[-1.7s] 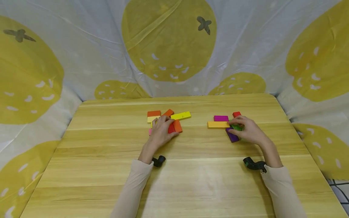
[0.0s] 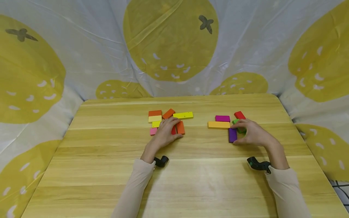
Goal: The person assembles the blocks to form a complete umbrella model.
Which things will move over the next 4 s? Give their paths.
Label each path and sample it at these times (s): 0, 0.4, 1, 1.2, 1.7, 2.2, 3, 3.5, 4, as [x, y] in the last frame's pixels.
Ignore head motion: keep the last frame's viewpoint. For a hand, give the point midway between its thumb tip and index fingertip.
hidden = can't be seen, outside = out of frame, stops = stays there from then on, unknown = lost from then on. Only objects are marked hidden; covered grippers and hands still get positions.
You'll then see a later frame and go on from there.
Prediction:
orange block: [181, 128] [182, 129] [189, 131] [191, 132] [193, 131] [195, 128] stops
purple block: [233, 135] [231, 135] [220, 135] [214, 137] [205, 139] [202, 141] [199, 141] stops
left hand: [178, 128] [180, 128] [186, 130] [189, 132] [192, 131] [193, 128] stops
right hand: [228, 137] [227, 136] [216, 136] [209, 139] [201, 141] [197, 143] [197, 142] [196, 142] [196, 144]

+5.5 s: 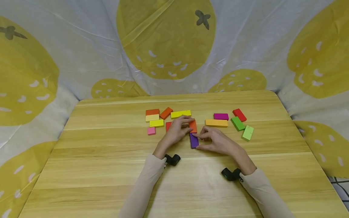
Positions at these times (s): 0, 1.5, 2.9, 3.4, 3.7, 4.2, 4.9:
magenta block: [221, 116] [222, 119] [226, 128] [228, 127] [220, 126] [210, 145] [203, 159]
left hand: [190, 125] [191, 136] stops
right hand: [192, 142] [219, 122] [222, 129] [223, 128] [216, 128] [205, 147] [197, 161]

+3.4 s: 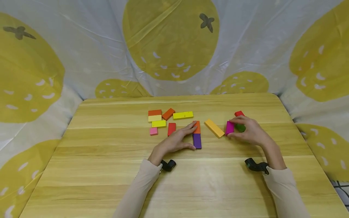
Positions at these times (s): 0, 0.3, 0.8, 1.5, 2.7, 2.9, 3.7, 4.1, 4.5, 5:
magenta block: [230, 128] [222, 127] [212, 146] [205, 159] [200, 158] stops
right hand: [225, 129] [219, 129] [207, 147] [199, 161] [195, 160] [194, 160] [196, 157] stops

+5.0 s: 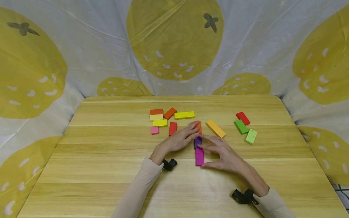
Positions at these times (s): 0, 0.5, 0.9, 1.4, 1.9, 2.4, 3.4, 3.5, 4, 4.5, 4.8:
orange block: [199, 127] [199, 127] [199, 127] [199, 127] [199, 127] [199, 127] [199, 128] [200, 128] [205, 133] stops
purple block: [198, 142] [198, 142] [198, 142] [198, 142] [198, 142] [198, 142] [199, 142] [199, 142] [204, 147] stops
magenta block: [200, 157] [200, 158] [200, 158] [199, 158] [199, 158] [199, 158] [199, 157] [199, 158] [204, 164] stops
left hand: [196, 131] [195, 128] [195, 133] [195, 136] [195, 136] [195, 135] [198, 143] [198, 144] [202, 149] unknown
right hand: [196, 157] [196, 158] [197, 159] [195, 160] [195, 160] [196, 160] [212, 127] stops

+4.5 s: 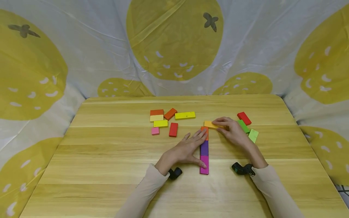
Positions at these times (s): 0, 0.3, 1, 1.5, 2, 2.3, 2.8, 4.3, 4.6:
long yellow block: [185, 115] [185, 115] [185, 115] [185, 115] [186, 115] [188, 117] [193, 121] stops
right hand: [212, 126] [212, 126] [203, 133] [200, 141] stops

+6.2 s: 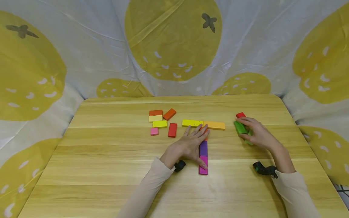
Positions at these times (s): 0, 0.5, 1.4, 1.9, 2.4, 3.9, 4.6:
green block: [240, 128] [236, 129] [233, 125] [232, 124] stops
right hand: [235, 128] [231, 129] [228, 126] [228, 126] [227, 124] [241, 118] [241, 119]

